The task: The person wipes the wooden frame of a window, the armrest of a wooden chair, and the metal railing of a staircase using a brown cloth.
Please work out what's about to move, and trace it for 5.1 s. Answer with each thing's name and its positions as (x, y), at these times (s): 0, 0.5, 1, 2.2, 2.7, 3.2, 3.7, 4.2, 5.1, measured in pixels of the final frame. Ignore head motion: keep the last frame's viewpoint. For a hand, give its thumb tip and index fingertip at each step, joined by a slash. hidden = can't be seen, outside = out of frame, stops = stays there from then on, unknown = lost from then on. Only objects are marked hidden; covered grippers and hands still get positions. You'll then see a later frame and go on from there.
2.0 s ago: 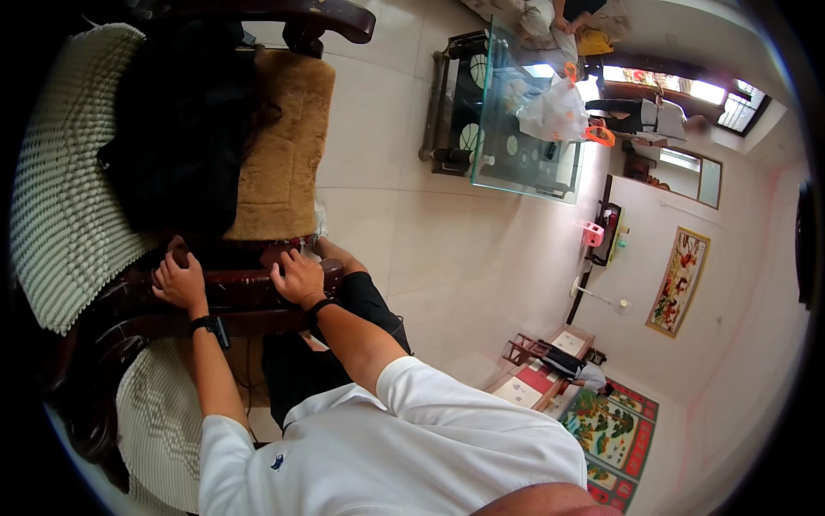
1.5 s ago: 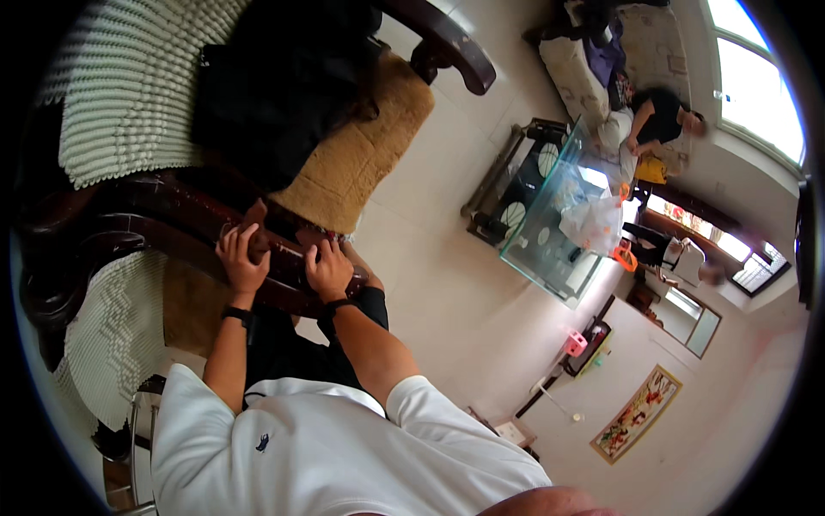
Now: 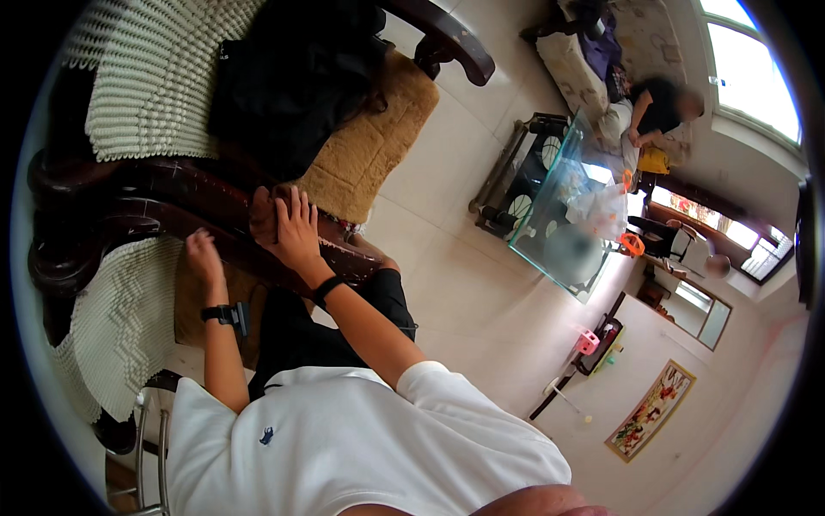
brown cloth: (267, 214) (258, 203) (337, 238) (325, 228) (251, 195) (307, 237) (333, 246) (313, 298) (277, 250)
left hand: (204, 229)/(208, 227) (184, 232)/(201, 244) (187, 233)/(210, 250) (189, 233)/(211, 251) (184, 228)/(206, 245) (182, 228)/(205, 249) (232, 221)/(207, 215) (316, 313)/(302, 289) (272, 264)/(261, 247)
right hand: (262, 242)/(282, 194) (249, 217)/(264, 188) (326, 260)/(338, 233) (325, 245)/(333, 224) (252, 228)/(249, 206) (312, 268)/(315, 248) (331, 274)/(340, 259) (309, 294)/(305, 285) (373, 259)/(358, 262)

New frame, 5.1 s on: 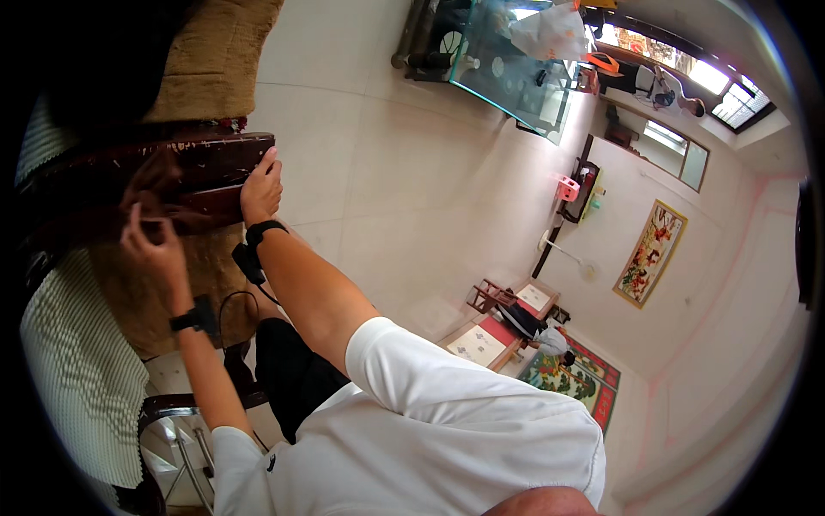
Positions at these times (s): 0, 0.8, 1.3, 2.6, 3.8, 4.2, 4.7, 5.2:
brown cloth: (155, 196) (159, 227) (103, 227) (294, 208) (294, 268) (298, 325) (234, 389) (232, 381)
left hand: (157, 216)/(134, 204) (152, 224)/(141, 227) (116, 214)/(92, 226) (291, 236)/(288, 203) (309, 289)/(291, 285) (290, 327)/(289, 325) (244, 396)/(227, 397) (251, 386)/(230, 379)
right hand: (274, 147)/(264, 162) (274, 148)/(263, 162) (271, 146)/(264, 158) (299, 200)/(295, 188) (275, 248)/(279, 237) (304, 333)/(302, 317) (239, 376)/(234, 366) (248, 371)/(237, 364)

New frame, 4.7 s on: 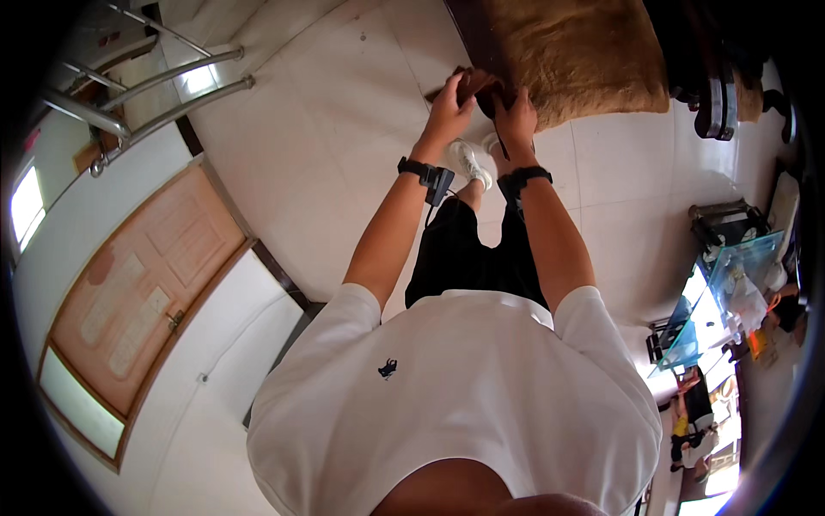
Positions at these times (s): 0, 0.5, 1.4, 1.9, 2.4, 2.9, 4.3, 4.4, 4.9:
brown cloth: (477, 86) (489, 85) (480, 37) (479, 92) (482, 63) (513, 97) (524, 155) (508, 130) (535, 157)
left hand: (476, 99)/(464, 75) (485, 111)/(502, 82) unknown
right hand: (495, 97)/(513, 91) (505, 109)/(516, 95) (481, 48)/(494, 36) (477, 108)/(481, 92) (477, 73)/(487, 64) (506, 110)/(519, 100) (498, 161)/(522, 163) (483, 138)/(507, 134) (513, 166)/(537, 166)

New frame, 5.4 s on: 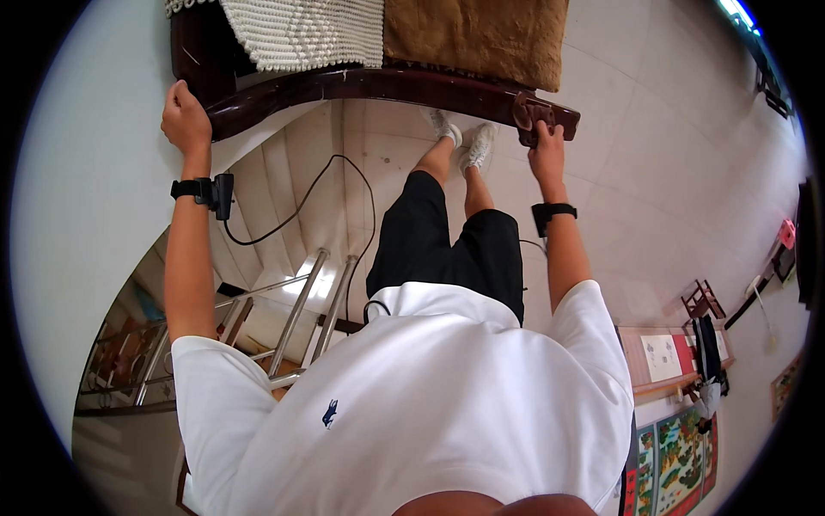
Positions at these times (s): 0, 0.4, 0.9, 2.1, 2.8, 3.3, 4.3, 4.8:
brown cloth: (530, 116) (560, 103) (411, 105) (493, 91) (479, 100) (461, 112) (251, 90) (270, 121)
left hand: (180, 81)/(182, 79) (183, 77)/(184, 75) (191, 73)/(193, 70) (210, 81)/(201, 74) (208, 84)/(200, 76) (254, 86)/(218, 62) (254, 108)/(210, 89) (281, 122)/(261, 96)
right hand: (537, 143)/(537, 123) (545, 125)/(558, 109) (431, 115)/(433, 92) (500, 79)/(499, 70) (496, 90)/(493, 82) (493, 123)/(486, 95) (280, 97)/(262, 83) (270, 151)/(229, 120)

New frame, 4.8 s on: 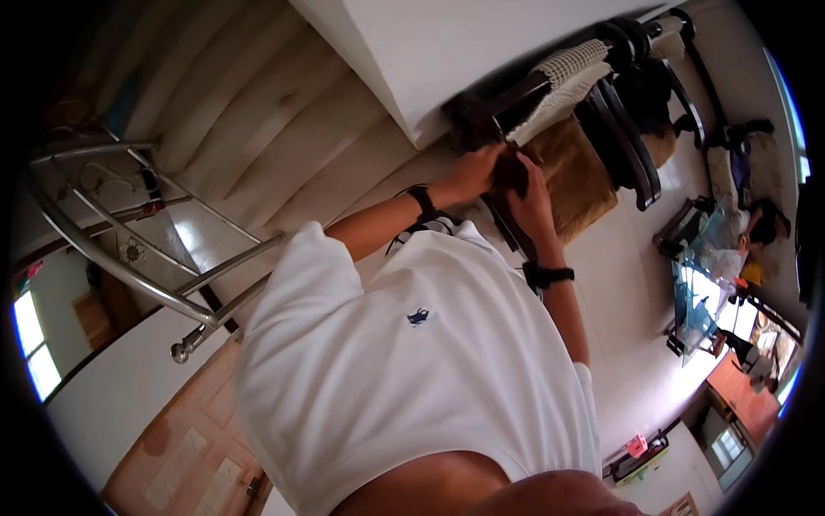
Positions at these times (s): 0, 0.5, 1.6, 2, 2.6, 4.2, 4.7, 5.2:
brown cloth: (508, 170) (465, 116) (474, 115) (491, 173) (500, 151) (476, 127) (507, 78) (507, 84)
left hand: (491, 168)/(499, 147) (456, 147)/(455, 127) (468, 162)/(467, 128) (485, 172)/(491, 165) (498, 144)/(515, 132) unknown
right hand: (510, 186)/(518, 156) (461, 141)/(457, 119) (467, 139)/(467, 126) (493, 185)/(501, 170) (492, 157)/(505, 146) (478, 141)/(488, 109) (510, 87)/(514, 69) (503, 89)/(508, 71)

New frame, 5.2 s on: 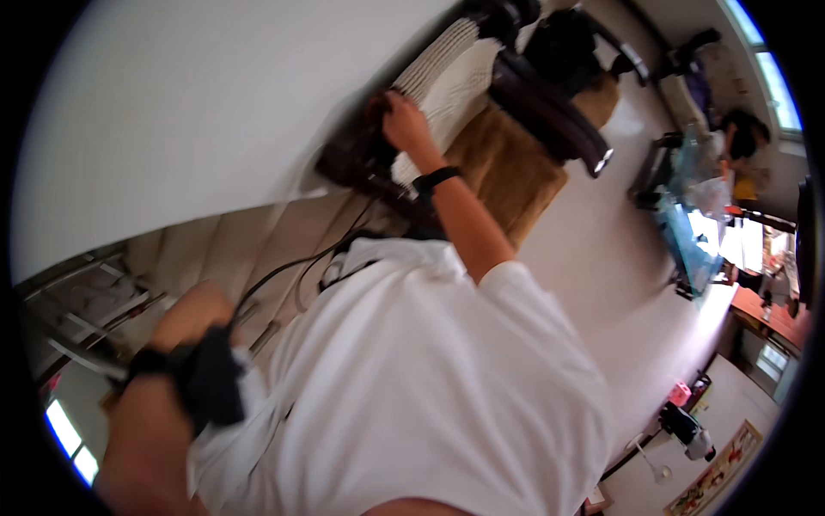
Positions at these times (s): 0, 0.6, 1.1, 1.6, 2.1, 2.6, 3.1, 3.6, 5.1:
brown cloth: (382, 110) (465, 135) (453, 26) (451, 26) (476, 6) outside (491, 15) (506, 16) (477, 234)
left hand: (185, 502)/outside (433, 72)/(416, 45) (431, 80)/(407, 61) (429, 80)/(404, 68) (428, 81)/(405, 71) (428, 82)/(403, 70) (428, 81)/(405, 69) (428, 81)/(404, 70) (488, 239)/(499, 202)
right hand: (378, 117)/(379, 97) (466, 135)/(467, 116) (458, 33)/(470, 24) (457, 24)/(463, 18) (482, 8)/(489, 8) (457, 3)/outside (487, 14)/(500, 10) (507, 15)/(509, 15) (487, 208)/(482, 199)

